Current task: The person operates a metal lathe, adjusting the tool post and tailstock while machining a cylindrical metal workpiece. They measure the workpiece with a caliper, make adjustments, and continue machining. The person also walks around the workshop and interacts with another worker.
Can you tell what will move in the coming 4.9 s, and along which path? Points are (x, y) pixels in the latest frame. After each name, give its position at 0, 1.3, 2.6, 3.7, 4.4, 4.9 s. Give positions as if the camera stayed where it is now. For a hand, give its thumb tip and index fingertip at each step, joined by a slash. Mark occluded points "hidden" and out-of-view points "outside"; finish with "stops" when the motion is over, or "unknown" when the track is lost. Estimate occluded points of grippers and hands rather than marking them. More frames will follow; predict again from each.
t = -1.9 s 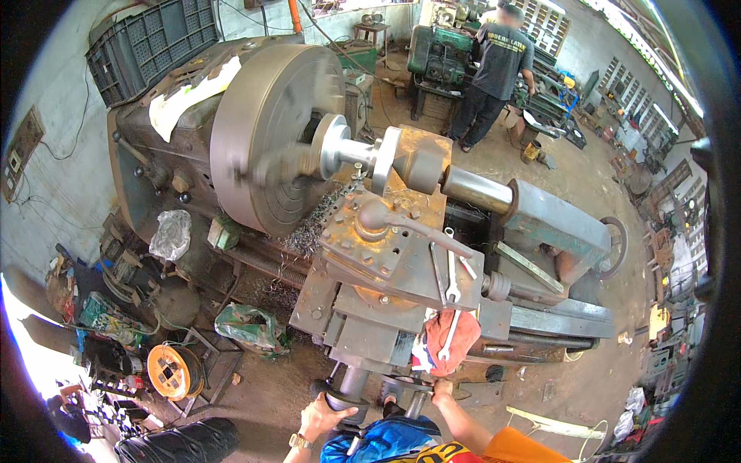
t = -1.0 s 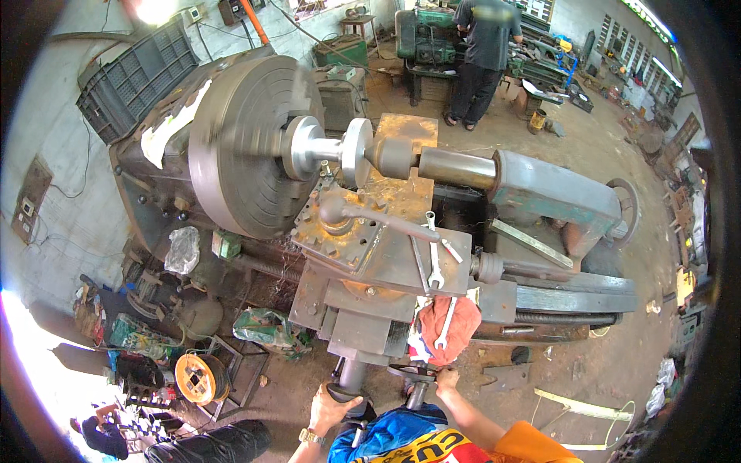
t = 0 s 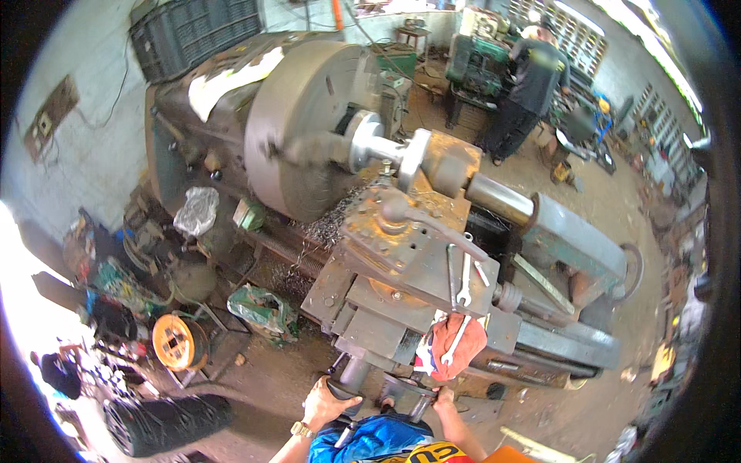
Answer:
dark carriage handwheel with crank handle: (412, 387) (454, 399) (424, 392) (411, 386) stops
left hand: (362, 400)/(326, 378) (375, 409)/(341, 385) (368, 404)/(331, 381) (361, 401)/(329, 378) (360, 400)/(325, 377) (336, 370)/(330, 366)
right hand: (440, 386)/(436, 385) (467, 392)/(455, 397) (449, 392)/(438, 394) (439, 389)/(428, 391) (439, 389)/(430, 391) (443, 387)/(437, 389)

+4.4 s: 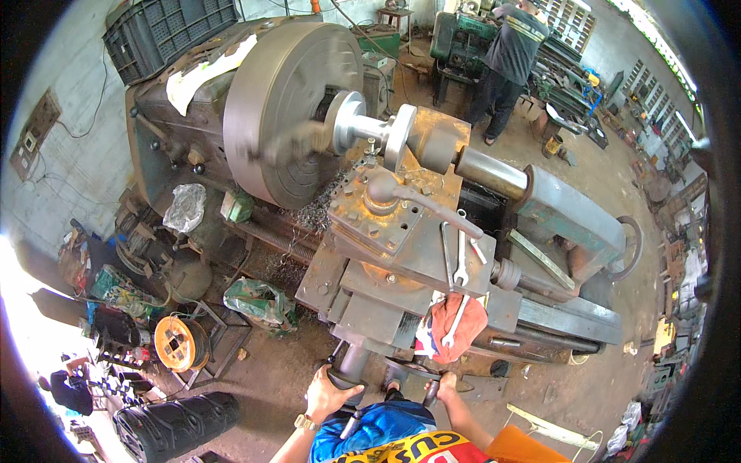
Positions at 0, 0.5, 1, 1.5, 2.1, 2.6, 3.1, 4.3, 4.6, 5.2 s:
dark carriage handwheel with crank handle: (415, 369) (419, 370) (425, 369) (430, 370) (437, 376) (438, 375) (443, 377) stops
left hand: (362, 388)/(326, 367) (336, 359)/(329, 355) (347, 352)/(346, 349) (351, 349)/(351, 353) (361, 350)/(364, 352) stops
right hand: (442, 371)/(433, 373) (446, 368)/(440, 371) (452, 368)/(445, 370) (439, 360)/(456, 360) (431, 370)/(450, 367) (435, 370)/(449, 368) (441, 371)/(451, 369) stops

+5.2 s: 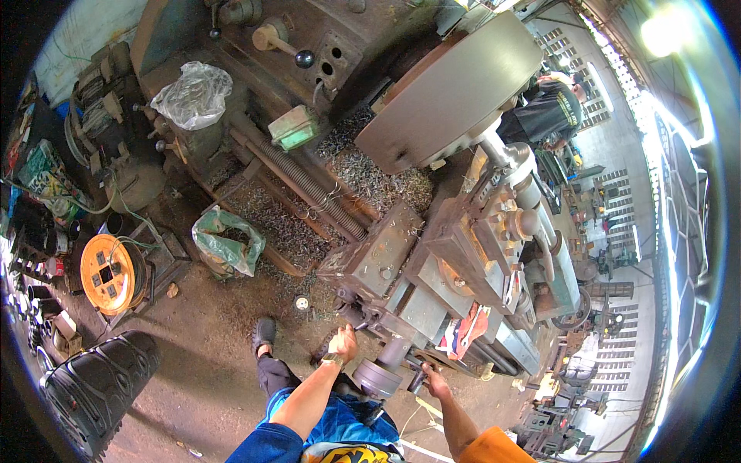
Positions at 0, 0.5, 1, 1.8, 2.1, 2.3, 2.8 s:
dark carriage handwheel with crank handle: (415, 367) (415, 368) (415, 367) (414, 367) (418, 369) (425, 374) (429, 374)

